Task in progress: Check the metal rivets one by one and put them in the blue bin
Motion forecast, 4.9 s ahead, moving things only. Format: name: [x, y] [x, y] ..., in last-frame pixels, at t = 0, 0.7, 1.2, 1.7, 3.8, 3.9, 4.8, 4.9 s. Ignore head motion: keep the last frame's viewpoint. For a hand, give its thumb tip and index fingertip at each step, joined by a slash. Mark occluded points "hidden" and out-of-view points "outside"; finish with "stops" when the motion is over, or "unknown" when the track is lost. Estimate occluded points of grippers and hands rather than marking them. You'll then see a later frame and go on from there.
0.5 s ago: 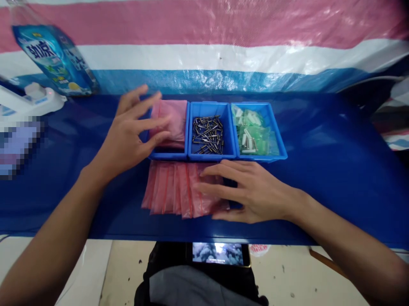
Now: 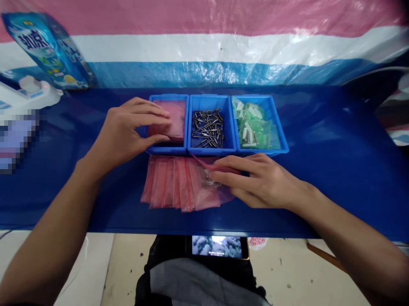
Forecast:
pink zip bag of rivets: [216, 178] [174, 83] [157, 108] [171, 122] [225, 117] [235, 104] [235, 131] [187, 128]
pink zip bag of rivets: [197, 186] [197, 186] [204, 168] [218, 187] stops
left hand: [170, 140]/[173, 121] [128, 86]/[123, 70] [159, 114]/[145, 81] [167, 142]/[159, 115] [171, 132]/[162, 134] [172, 137]/[163, 136] [187, 145]/[188, 115] [190, 153]/[184, 127]
right hand: [229, 177]/[213, 178] [236, 170]/[237, 131] [186, 237]/[164, 205] [214, 192]/[206, 161] [273, 128]/[274, 132] [273, 125]/[275, 130] [309, 145]/[244, 136] [278, 162]/[223, 150]

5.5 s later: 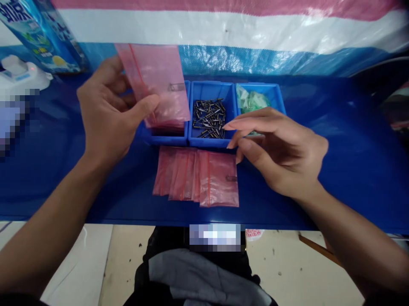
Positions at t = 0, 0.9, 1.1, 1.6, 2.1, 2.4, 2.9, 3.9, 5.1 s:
pink zip bag of rivets: [158, 85] [169, 106] [168, 107] [164, 97] stops
pink zip bag of rivets: [219, 178] [219, 178] [219, 178] [219, 178] [219, 178] [219, 178] [219, 178] [225, 177] [223, 129]
left hand: [171, 108]/[147, 60] [168, 138]/[176, 112] [167, 134]/[178, 114] [188, 150]/[202, 127] [187, 149]/[202, 132] [187, 148]/[204, 131] [187, 146]/[202, 132] [188, 147]/[200, 135] unknown
right hand: [240, 146]/[229, 126] [240, 150]/[226, 159] [233, 158]/[219, 165] [234, 147]/[228, 132] [235, 148]/[227, 143] [234, 147]/[226, 143] [203, 203]/[183, 180] [229, 167]/[211, 162] [245, 151]/[250, 106]

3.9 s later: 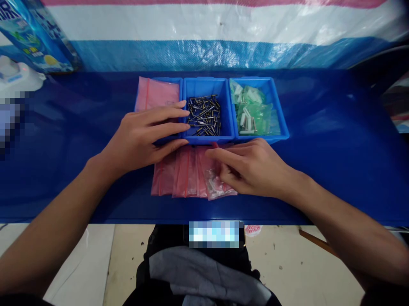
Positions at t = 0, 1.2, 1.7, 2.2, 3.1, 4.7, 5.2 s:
pink zip bag of rivets: [220, 174] [215, 126] [213, 127] [220, 133] [210, 91] [209, 103] [224, 80]
right hand: [225, 164]/[207, 159] [240, 146]/[241, 99] [238, 150]/[234, 105] [248, 168]/[232, 118] [229, 139]/[264, 100] [239, 132]/[242, 140] [286, 92]/[265, 114]

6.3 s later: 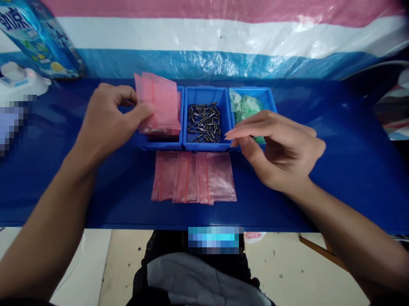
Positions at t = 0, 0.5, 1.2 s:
pink zip bag of rivets: [158, 104] [164, 110] [163, 112]
left hand: [155, 109]/[142, 109] [169, 136]/[175, 114] [172, 133]/[174, 104]
right hand: [241, 140]/[223, 138] [222, 171]/[210, 163] [223, 176]/[215, 182]

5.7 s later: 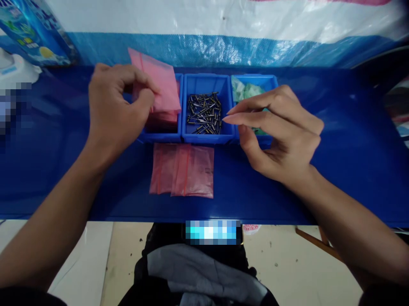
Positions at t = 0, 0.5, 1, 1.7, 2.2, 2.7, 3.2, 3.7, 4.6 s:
pink zip bag of rivets: [158, 83] [163, 94] [163, 92] [164, 104] [160, 101] stops
pink zip bag of rivets: [193, 171] [193, 171] [193, 171] [193, 171] [193, 171] [193, 169] [194, 170] [193, 169] [245, 136]
left hand: [153, 91]/[159, 89] [174, 114]/[177, 96] [175, 119]/[185, 103] [175, 117]/[181, 89] [172, 121]/[176, 90] [173, 132]/[170, 85] [187, 139]/[193, 122] [189, 137]/[193, 132] [214, 174]/[232, 155]
right hand: [242, 127]/[224, 127] [243, 131]/[223, 138] [237, 136]/[221, 143] [226, 155]/[218, 161] [204, 182]/[194, 165] [204, 188]/[190, 169] [222, 143]/[214, 132] [199, 196]/[192, 173] [283, 98]/[282, 106]

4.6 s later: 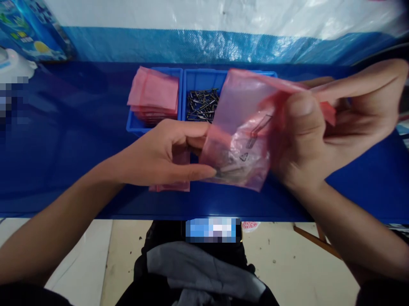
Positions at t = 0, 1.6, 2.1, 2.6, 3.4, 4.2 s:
pink zip bag of rivets: [246, 132] [232, 60] [256, 95] [206, 116] [212, 120] [135, 50]
left hand: [214, 171]/[232, 152] [166, 98]/[160, 61] [191, 108]/[187, 82] [205, 130]/[188, 90] [188, 99]/[202, 51] [131, 60]/[134, 18]
right hand: [286, 92]/[284, 100] [298, 94]/[300, 84] unknown

